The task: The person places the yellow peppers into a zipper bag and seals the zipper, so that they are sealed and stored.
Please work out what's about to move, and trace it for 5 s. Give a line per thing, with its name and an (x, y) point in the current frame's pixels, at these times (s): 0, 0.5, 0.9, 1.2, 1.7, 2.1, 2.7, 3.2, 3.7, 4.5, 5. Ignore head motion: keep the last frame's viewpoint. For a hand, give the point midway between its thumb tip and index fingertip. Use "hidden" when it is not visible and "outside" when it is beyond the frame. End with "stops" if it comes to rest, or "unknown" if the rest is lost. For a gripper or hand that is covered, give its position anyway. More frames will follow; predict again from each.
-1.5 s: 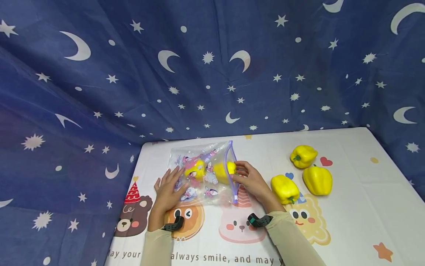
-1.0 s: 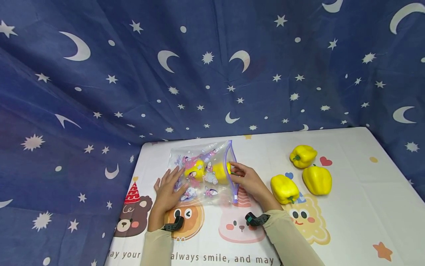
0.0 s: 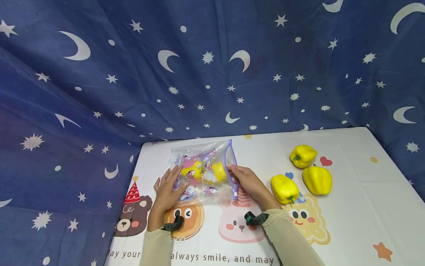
yellow bell pepper: (216, 173) (211, 178) (204, 183) (201, 186) stops
yellow bell pepper: (284, 189) (284, 189) (284, 189) (284, 189) (284, 189) (284, 189) (284, 189) (284, 189) (283, 189) (278, 179) (277, 172)
right hand: (228, 168) (229, 166) (225, 168) (224, 167) (225, 167) (234, 166) (259, 169) (272, 174) (274, 181) (275, 172) (276, 164)

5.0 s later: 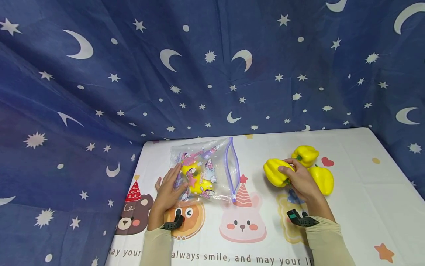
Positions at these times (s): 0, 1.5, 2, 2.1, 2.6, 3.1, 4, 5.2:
yellow bell pepper: (278, 172) (240, 168) (231, 169) (230, 169) (227, 170) (226, 170) (217, 166) (215, 164)
right hand: (278, 164) (244, 162) (234, 164) (234, 164) (235, 165) (232, 165) (225, 163) (232, 161)

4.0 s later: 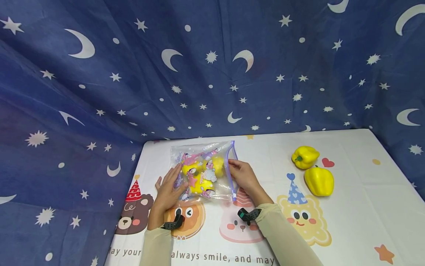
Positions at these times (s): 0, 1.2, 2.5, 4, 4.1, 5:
yellow bell pepper: (319, 181) (319, 181) (317, 182) (305, 178) (304, 177) (276, 170)
right hand: (226, 163) (233, 161) (315, 160) (306, 164) (305, 164) (280, 158)

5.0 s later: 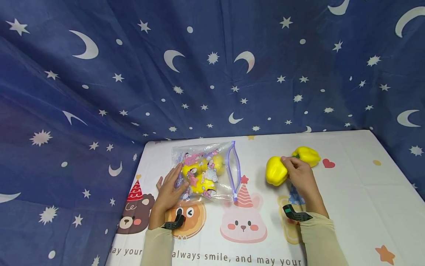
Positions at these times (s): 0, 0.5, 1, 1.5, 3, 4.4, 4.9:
yellow bell pepper: (277, 171) (260, 167) (247, 171) (239, 173) (230, 176) (219, 178) (217, 180)
right hand: (281, 158) (267, 160) (254, 165) (245, 169) (239, 173) (231, 177) (230, 177)

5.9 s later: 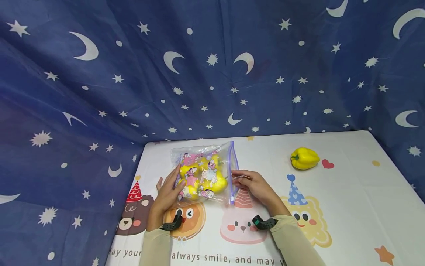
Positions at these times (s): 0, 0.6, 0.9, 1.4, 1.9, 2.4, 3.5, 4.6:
yellow bell pepper: (305, 158) (305, 158) (305, 158) (304, 157) (302, 157) (299, 158) (268, 164) (240, 168)
right hand: (235, 176) (255, 166) (275, 158) (298, 152) (299, 153) (298, 155) (270, 157) (243, 162)

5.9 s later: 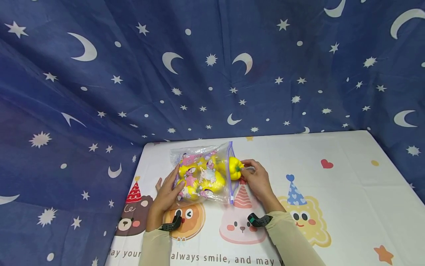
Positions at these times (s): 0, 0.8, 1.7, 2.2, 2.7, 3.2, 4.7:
yellow bell pepper: (232, 168) (228, 166) (223, 168) (221, 169) (218, 171) stops
right hand: (240, 166) (241, 162) (234, 164) (233, 167) (232, 169) (234, 164) (236, 154)

